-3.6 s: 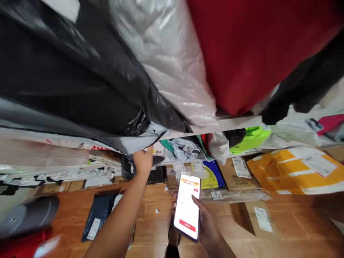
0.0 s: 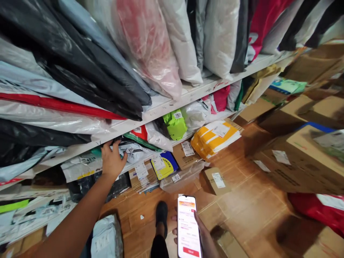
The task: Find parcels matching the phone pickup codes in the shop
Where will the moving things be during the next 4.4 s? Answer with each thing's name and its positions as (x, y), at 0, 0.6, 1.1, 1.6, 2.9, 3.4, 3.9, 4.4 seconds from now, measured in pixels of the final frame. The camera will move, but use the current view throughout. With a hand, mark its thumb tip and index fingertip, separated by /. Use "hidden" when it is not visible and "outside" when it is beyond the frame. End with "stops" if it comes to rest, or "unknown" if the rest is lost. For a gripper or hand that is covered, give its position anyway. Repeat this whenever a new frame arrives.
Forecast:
smartphone: (189, 227) (196, 204) (171, 162) (184, 167) (193, 175) (192, 175) (191, 165) hidden
black mailer bag labelled 6012: (161, 126) (161, 126) (161, 126) (161, 126) (161, 126) (161, 126) (169, 124) (171, 122)
white-grey plastic mailer bag: (157, 138) (157, 138) (166, 139) (163, 136) (159, 140) (159, 140) (155, 137) (155, 137)
left hand: (125, 151)/(119, 141) (139, 128)/(132, 125) (164, 127)/(161, 122) (157, 128)/(148, 121) (155, 135)/(153, 134) (153, 134)/(152, 135) (179, 123)/(180, 123) (183, 130)/(180, 129)
right hand: (193, 207)/(176, 218) (201, 192)/(186, 193) (176, 155)/(166, 153) (186, 160)/(175, 160) (202, 163)/(183, 163) (199, 163)/(182, 164) (198, 154)/(184, 157) unknown

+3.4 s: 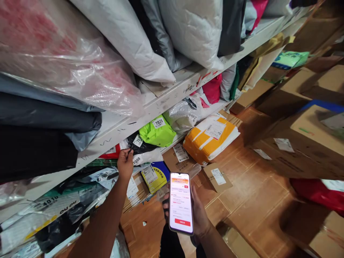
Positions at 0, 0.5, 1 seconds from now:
smartphone: (181, 203) (179, 189) hidden
black mailer bag labelled 6012: (138, 143) (149, 135) (148, 135)
left hand: (132, 151)/(131, 151) (162, 132)/(163, 131) (164, 145)/(162, 141)
right hand: (190, 183)/(169, 187) (187, 173)/(170, 178) unknown

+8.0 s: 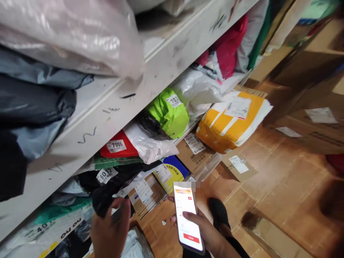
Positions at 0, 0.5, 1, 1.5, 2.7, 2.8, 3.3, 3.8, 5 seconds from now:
smartphone: (188, 217) (208, 212) (269, 224) (293, 148) (321, 125) (322, 125) outside (337, 95) (261, 138)
left hand: (128, 201)/(124, 198) (179, 122)/(176, 105) (199, 100)/(195, 77) (210, 78)/(198, 68) (229, 53)/(223, 40) (227, 57)/(223, 42) (232, 65)/(221, 52) (179, 132)/(168, 112) (166, 178)/(155, 162)
right hand: (183, 212)/(173, 200) (210, 203)/(188, 191) (291, 223)/(228, 193) (307, 137)/(254, 138) unknown

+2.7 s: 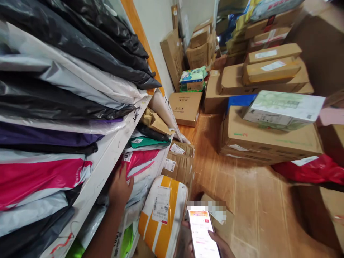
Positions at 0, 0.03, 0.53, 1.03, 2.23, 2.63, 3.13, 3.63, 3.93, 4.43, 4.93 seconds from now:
smartphone: (205, 237) (205, 236) (199, 237) (175, 257) outside outside hidden hidden hidden hidden hidden
left hand: (131, 173)/(126, 161) (132, 175)/(126, 162) (129, 196)/(122, 180) outside outside outside unknown

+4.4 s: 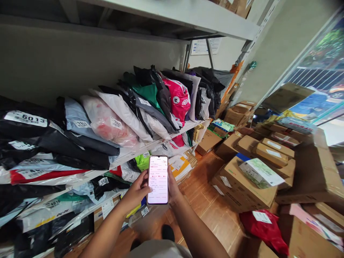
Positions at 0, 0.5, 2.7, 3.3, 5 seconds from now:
smartphone: (158, 180) (158, 180) (126, 213) (116, 215) (91, 236)
teal green mailer bag: (70, 197) (70, 197) (70, 197) (78, 199) (60, 213)
left hand: (152, 189)/(152, 170) (152, 187)/(152, 170) (83, 196)/(76, 191) (69, 199)/(57, 199) (47, 214)/(52, 213)
right hand: (167, 164)/(148, 176) (167, 164)/(149, 174) (127, 208)/(121, 218) (117, 211)/(110, 219) (87, 233)/(88, 231)

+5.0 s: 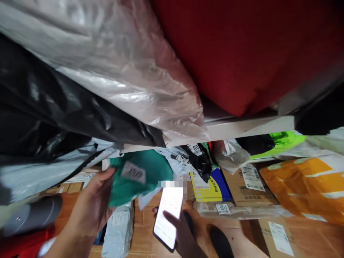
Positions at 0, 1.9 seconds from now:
teal green mailer bag: (139, 176) (152, 225)
left hand: (124, 169)/(129, 168) (136, 215)/(133, 219)

